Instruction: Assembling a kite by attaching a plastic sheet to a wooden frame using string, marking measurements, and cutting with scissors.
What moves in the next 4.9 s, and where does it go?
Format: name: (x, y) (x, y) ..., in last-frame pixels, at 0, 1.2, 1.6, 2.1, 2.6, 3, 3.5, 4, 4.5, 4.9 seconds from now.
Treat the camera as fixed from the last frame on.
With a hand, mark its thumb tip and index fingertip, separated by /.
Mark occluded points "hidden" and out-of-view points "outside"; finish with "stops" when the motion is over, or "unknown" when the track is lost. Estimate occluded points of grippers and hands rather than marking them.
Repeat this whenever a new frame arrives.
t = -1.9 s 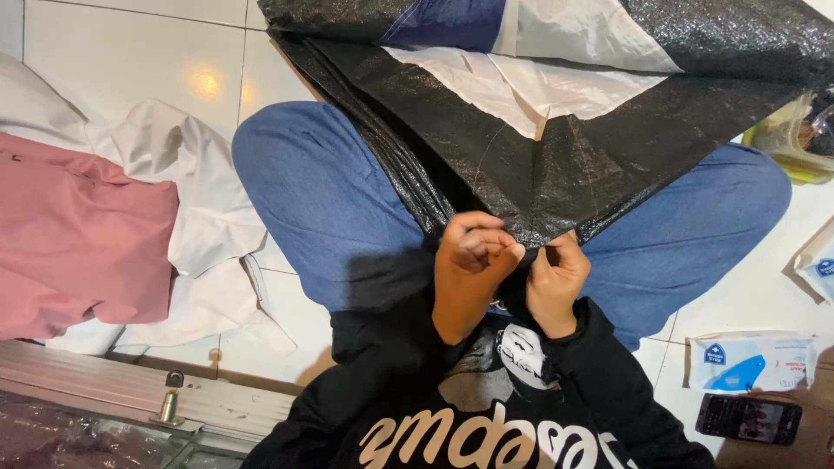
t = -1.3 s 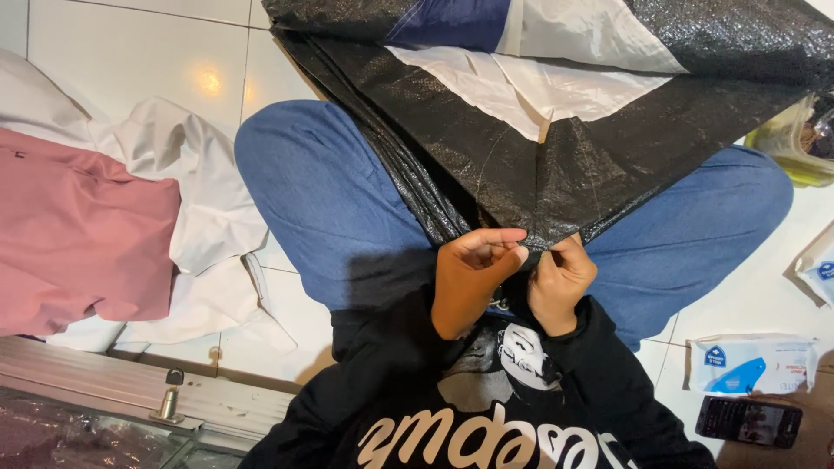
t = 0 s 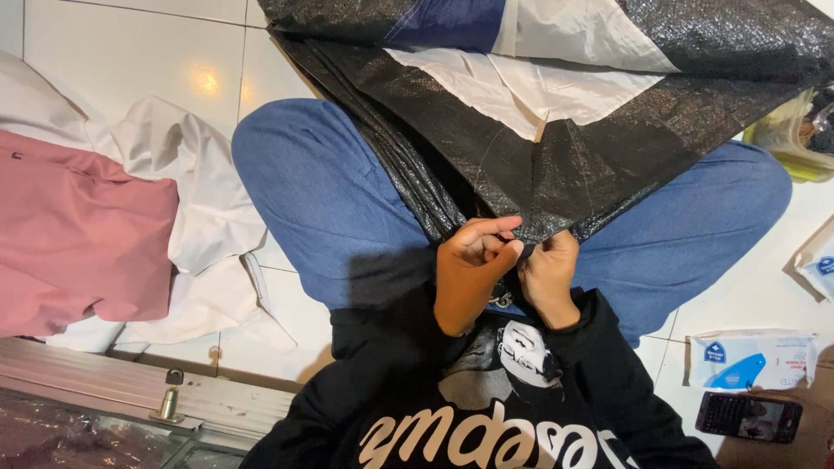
sewing needle with string: hidden hidden (598, 253) (545, 247) (528, 228) (520, 231) (517, 232) hidden hidden hidden
left hand: (523, 245)/(519, 220) (522, 239)/(517, 207) (522, 247)/(520, 211) (526, 236)/(514, 204) (523, 236)/(512, 202) (522, 237)/(509, 202) (519, 237)/(510, 203) (515, 241)/(509, 207) (520, 238)/(512, 201) (518, 239)/(508, 199)
right hand: (516, 239)/(521, 233) (526, 233)/(527, 246) (618, 246)/(629, 246) (559, 230)/(566, 217) (534, 224)/(539, 229) (533, 231)/(548, 242) (527, 228)/(542, 241) (520, 218)/(523, 238) (529, 226)/(542, 236) (525, 231)/(531, 225)

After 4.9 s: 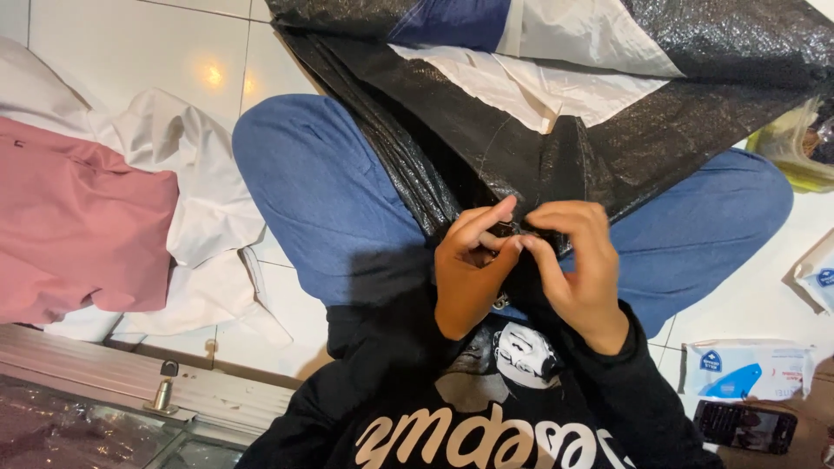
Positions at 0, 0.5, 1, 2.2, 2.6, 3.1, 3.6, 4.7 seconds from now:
small metal scissors: hidden hidden hidden hidden (535, 266) (509, 186) (498, 179) (476, 176)
left hand: (518, 238)/(509, 198) (512, 236)/(496, 194) (517, 237)/(496, 191) (519, 238)/(524, 206) (538, 248)/(548, 236) (494, 155)/(510, 181) (484, 175)/(513, 155) (489, 188)/(485, 182)
right hand: (526, 230)/(532, 224) (517, 242)/(533, 259) (499, 237)/(503, 231) (536, 241)/(546, 238) (541, 238)/(546, 234) (544, 216)/(559, 208) (543, 209)/(534, 192) (547, 216)/(541, 204)

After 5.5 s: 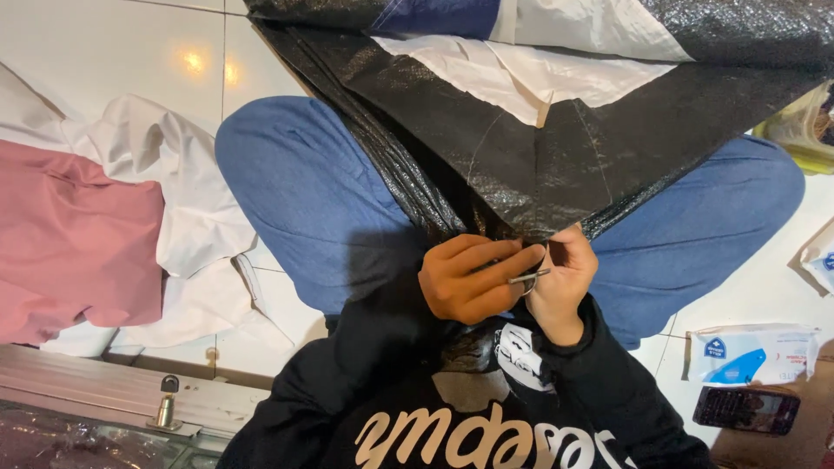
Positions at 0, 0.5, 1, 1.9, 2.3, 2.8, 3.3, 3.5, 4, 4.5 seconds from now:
black, white and blue plastic kite: (540, 86) (531, 89) (532, 93) (529, 90) (530, 86) (531, 86) (531, 82) (528, 80) (523, 76) (530, 79)
small metal scissors: (528, 279) (532, 278) (531, 281) (509, 283) hidden hidden hidden hidden hidden hidden
left hand: (529, 276)/(514, 281) (535, 280)/(522, 286) (537, 279)/(522, 287) (502, 266)/(502, 283) (525, 249)/(516, 249) (525, 257)/(516, 258) (520, 247)/(511, 249) (518, 247)/(510, 250) (513, 238)/(506, 237) (513, 238)/(506, 237)
right hand: (537, 240)/(535, 242) (526, 243)/(534, 247) (531, 241)/(544, 258) (534, 236)/(539, 244) (535, 229)/(536, 243) (527, 240)/(539, 249) (527, 229)/(551, 217) (525, 234)/(555, 231) (515, 240)/(531, 221) (520, 228)/(528, 220)

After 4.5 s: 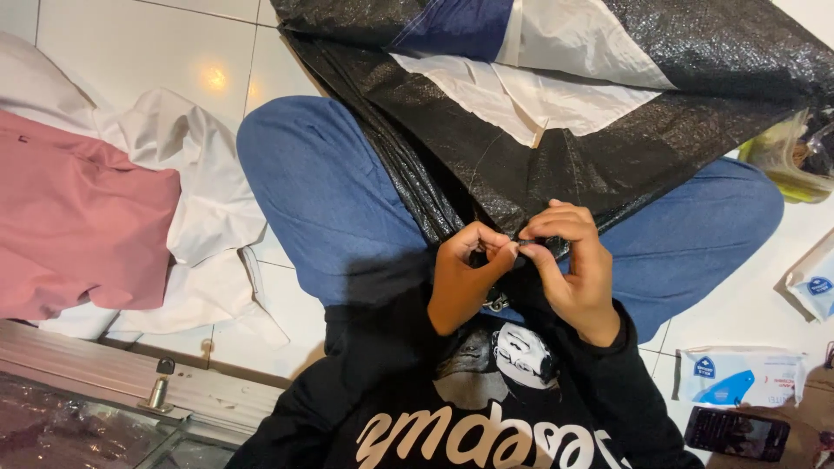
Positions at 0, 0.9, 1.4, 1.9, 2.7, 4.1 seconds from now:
black, white and blue plastic kite: (540, 103) (537, 101) (535, 102) (536, 102) (530, 98) (516, 95)
sewing needle with string: hidden (546, 243) (550, 235) (555, 228) (550, 212) hidden
left hand: (516, 248)/(509, 248) (519, 248)/(513, 243) (522, 243)/(516, 237) (522, 240)/(515, 235) (521, 239)/(510, 228) (518, 235)/(507, 225)
right hand: (525, 237)/(533, 230) (565, 217)/(571, 215) (546, 215)/(523, 222) (564, 214)/(562, 200) (531, 221)/(533, 219) (554, 220)/(550, 218)

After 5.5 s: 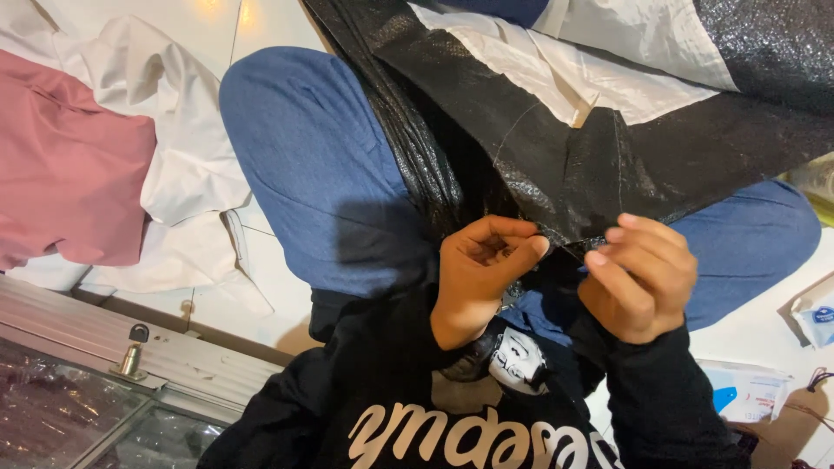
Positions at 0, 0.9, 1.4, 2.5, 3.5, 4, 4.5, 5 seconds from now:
sewing needle with string: (581, 259) (565, 270) (552, 273) hidden hidden hidden hidden (587, 233)
left hand: (539, 252)/(535, 234) (542, 253)/(539, 233) (543, 256)/(537, 238) (552, 259)/(541, 242) (557, 255)/(550, 231) (557, 252)/(554, 231) (560, 256)/(558, 236) (559, 249)/(555, 222)
right hand: (600, 236)/(596, 262) (582, 304)/(609, 302) (565, 293)/(588, 295) (615, 256)/(624, 255) (602, 263)/(588, 235) (610, 257)/(580, 226) (617, 256)/(584, 231) (618, 220)/(629, 221)

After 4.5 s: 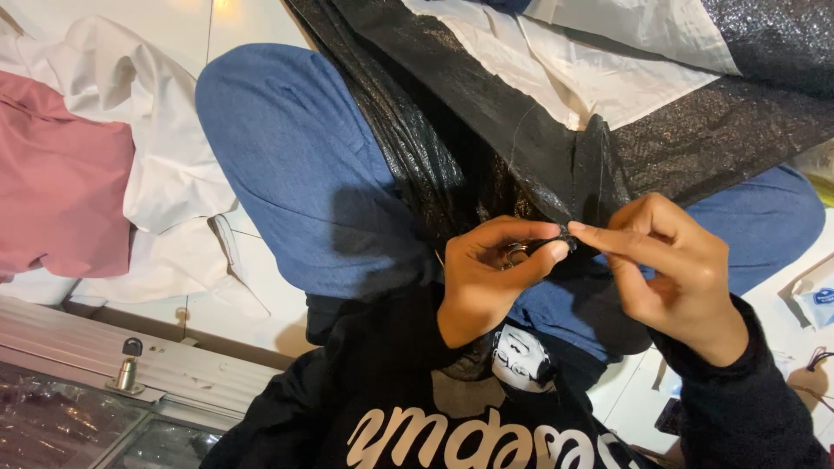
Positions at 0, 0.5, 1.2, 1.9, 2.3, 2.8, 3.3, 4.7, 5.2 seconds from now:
black, white and blue plastic kite: (584, 89) (582, 86) (577, 83) (571, 83) (570, 81) stops
sewing needle with string: hidden (583, 231) (607, 233) (608, 177) (613, 209) (571, 213) hidden hidden (567, 227)
left hand: (557, 257)/(553, 236) (555, 249)/(550, 221) (550, 252)/(546, 221) (547, 253)/(543, 224) (549, 253)/(542, 225) (550, 252)/(544, 225) (542, 248)/(540, 217) stops
right hand: (615, 252)/(580, 229) (615, 217)/(626, 218) (585, 238)/(597, 239) (608, 205)/(618, 231) (601, 234)/(622, 225) (605, 249)/(635, 251) (591, 250)/(624, 254) (591, 237)/(608, 248) (585, 225)/(605, 231)

